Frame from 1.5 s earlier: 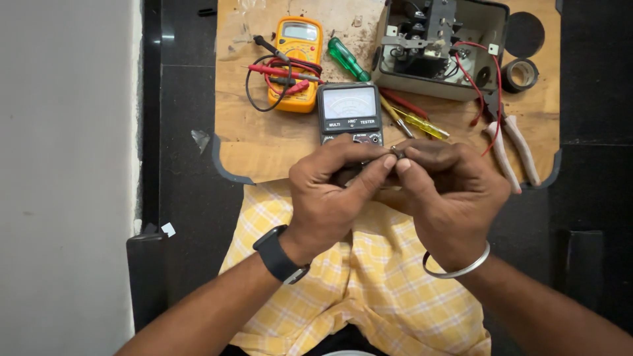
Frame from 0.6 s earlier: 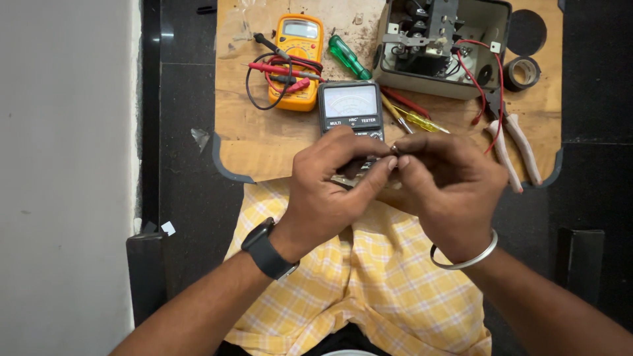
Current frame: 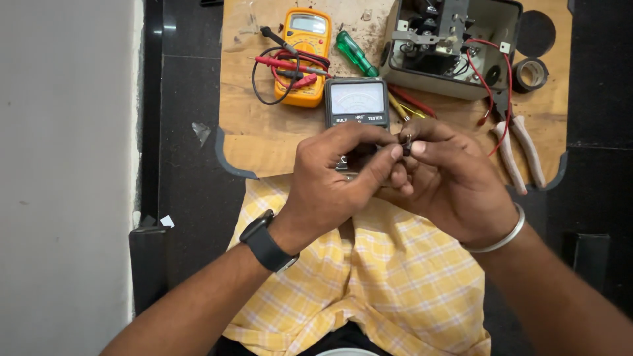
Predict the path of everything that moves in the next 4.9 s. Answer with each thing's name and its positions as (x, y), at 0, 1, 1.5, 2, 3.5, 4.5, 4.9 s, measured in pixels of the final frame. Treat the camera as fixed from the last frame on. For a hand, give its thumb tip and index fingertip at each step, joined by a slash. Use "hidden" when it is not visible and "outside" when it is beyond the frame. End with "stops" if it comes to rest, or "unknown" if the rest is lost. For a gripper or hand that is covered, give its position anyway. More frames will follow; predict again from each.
black test lead: (407, 148) (402, 151) (399, 156) (398, 159) (398, 151) (385, 145) (385, 143)
left hand: (391, 153)/(391, 138) (377, 152)/(391, 135) (374, 155)/(391, 137) (391, 154)/(384, 139) (383, 148)/(378, 138) (380, 137)/(374, 132) (381, 136)/(377, 134)
right hand: (424, 146)/(407, 134) (422, 143)/(400, 138) (418, 146)/(396, 146) (416, 161)/(406, 142) (439, 142)/(434, 132) (395, 151)/(396, 135) (394, 148)/(388, 141)

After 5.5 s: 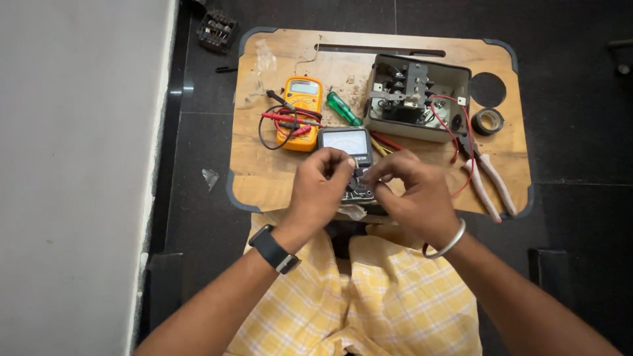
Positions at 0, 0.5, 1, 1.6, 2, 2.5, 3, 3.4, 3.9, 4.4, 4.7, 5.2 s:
black test lead: (359, 172) (369, 174) (365, 176) (365, 170) (367, 166) (377, 168) (350, 180) (345, 184) (338, 193) (328, 204) (331, 192) (331, 194)
left hand: (352, 164)/(350, 166) (362, 171)/(363, 173) (358, 169)/(358, 172) (359, 167)/(356, 168) (358, 160)/(360, 163) (348, 195)/(347, 192) (337, 202)/(326, 176) (324, 198)/(324, 186) (317, 199)/(319, 192) (321, 203)/(309, 197) (315, 203)/(309, 195) (313, 203)/(315, 193)
right hand: (376, 184)/(373, 176) (373, 172)/(372, 160) (373, 181)/(378, 170) (371, 174)/(370, 175) (379, 169)/(371, 159) (383, 160)/(376, 149) (354, 181)/(351, 178) (346, 184)/(350, 183) (335, 189)/(337, 192) (323, 201)/(329, 201) (329, 185)/(333, 195) (330, 189)/(334, 192)

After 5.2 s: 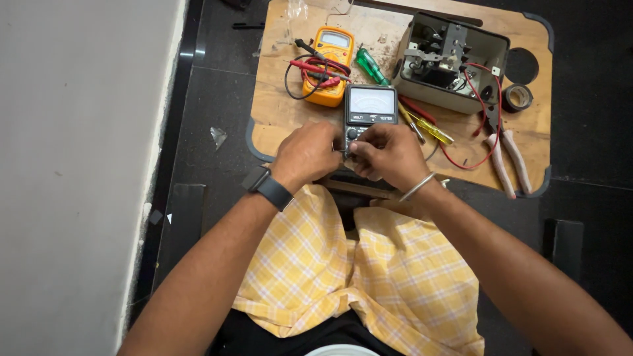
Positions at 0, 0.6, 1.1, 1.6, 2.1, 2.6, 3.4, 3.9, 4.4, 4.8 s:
black analog multimeter: (371, 123) (371, 121) (370, 125) (369, 123) (372, 119) (366, 135) (371, 128) (374, 144) (384, 140) (384, 140)
black test lead: (350, 154) (348, 153) (347, 154) (349, 154) (353, 154) (351, 162) (352, 157) (438, 176) stops
left hand: (335, 155)/(337, 148) (342, 153)/(336, 149) (358, 130)/(339, 149) (363, 138)/(348, 140) (364, 136)/(344, 141) (358, 157)/(339, 152) (353, 160)/(337, 149) (352, 155)/(343, 133) (336, 129)/(327, 119) (341, 126)/(327, 118)
right hand: (353, 145)/(356, 149) (349, 145)/(353, 149) (353, 142)/(361, 150) (357, 139)/(364, 150) (362, 141)/(366, 144) (349, 145)/(371, 143) (349, 147)/(378, 148) (460, 113)/(460, 126) (414, 83)/(416, 82) (539, 74)/(532, 79)

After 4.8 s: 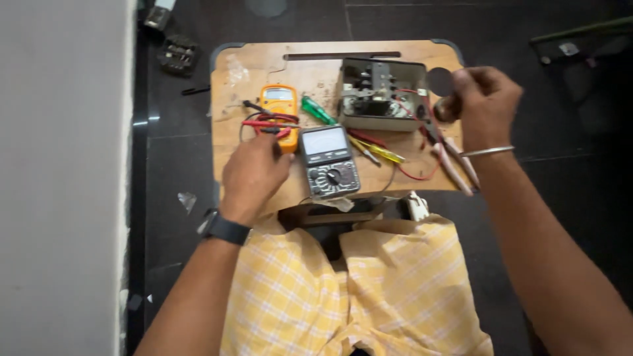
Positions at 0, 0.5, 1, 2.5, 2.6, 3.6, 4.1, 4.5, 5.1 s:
red test lead: (425, 138) (442, 135) (446, 112) (375, 214) (372, 214) (370, 205) (368, 207) (361, 209) (361, 206)
left hand: (291, 157)/(276, 151) (294, 156)/(281, 153) (298, 154)/(285, 154) (368, 199)/(367, 195) (354, 189)/(358, 183) (333, 200)/(334, 157) (332, 200)/(334, 159) stops
right hand: (452, 76)/(449, 81) (420, 94)/(423, 89) (460, 73)/(450, 86) (400, 185)/(405, 173) (385, 184)/(384, 161) (363, 182)/(363, 181) (355, 183)/(357, 183) (351, 179)/(353, 173) (350, 181)/(354, 181)

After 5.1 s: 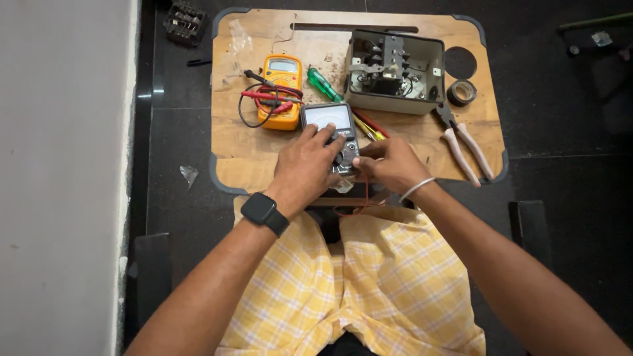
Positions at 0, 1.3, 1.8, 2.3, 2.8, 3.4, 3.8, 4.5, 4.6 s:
black analog multimeter: (331, 136) (332, 138) (333, 138) (334, 138) (337, 149) stops
black test lead: (390, 174) (390, 174) (390, 174) (410, 128) (333, 121) (277, 115) (332, 142) (336, 150) (336, 149)
red test lead: (366, 186) (367, 189) (367, 189) (407, 118) (358, 190) (385, 146) (369, 141) (365, 161) (365, 160)
yellow tester screwdriver: (373, 132) (422, 131) (420, 138) (418, 146) stops
left hand: (335, 184)/(341, 140) (336, 181)/(339, 144) (337, 181)/(340, 147) (334, 179)/(339, 147) (317, 100)/(338, 116) (247, 86)/(289, 110) (331, 143)/(338, 154) (331, 143)/(332, 158) (332, 143)/(332, 157)
right hand: (356, 162)/(360, 162) (436, 150)/(441, 135) (386, 140)/(398, 130) (421, 133)/(416, 133) (371, 202)/(368, 204) (389, 161)/(388, 154) (383, 148)/(377, 159) (377, 170)/(380, 167) (378, 169)/(381, 168)

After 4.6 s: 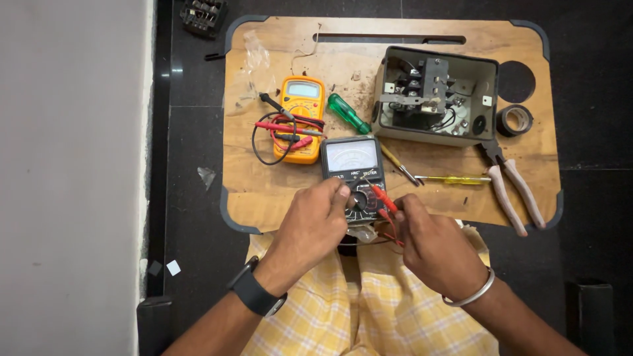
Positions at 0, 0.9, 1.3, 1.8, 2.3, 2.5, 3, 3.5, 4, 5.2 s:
black test lead: (350, 186) (320, 175) (323, 176) (332, 179) (342, 183) (342, 182) (332, 190) (332, 194) (301, 248) (310, 245)
red test lead: (385, 200) (371, 209) (363, 205) (372, 188) (363, 188) (365, 188) (364, 194) (362, 225) (319, 238) (327, 229)
left hand: (345, 187)/(344, 199) (332, 189)/(312, 182) (332, 189)/(315, 189) (331, 185)/(317, 195) (340, 188)/(325, 198) (340, 188)/(325, 199) (351, 183)/(345, 181) (350, 191)/(343, 197) (316, 205)/(302, 206) (326, 184)/(322, 189)
right hand: (399, 218)/(402, 215) (357, 219)/(364, 203) (358, 220)/(358, 202) (376, 200)/(377, 213) (369, 198)/(374, 210) (371, 196)/(375, 210) (370, 202)/(373, 218) (359, 221)/(369, 249) (357, 214)/(358, 203) (359, 214)/(351, 204)

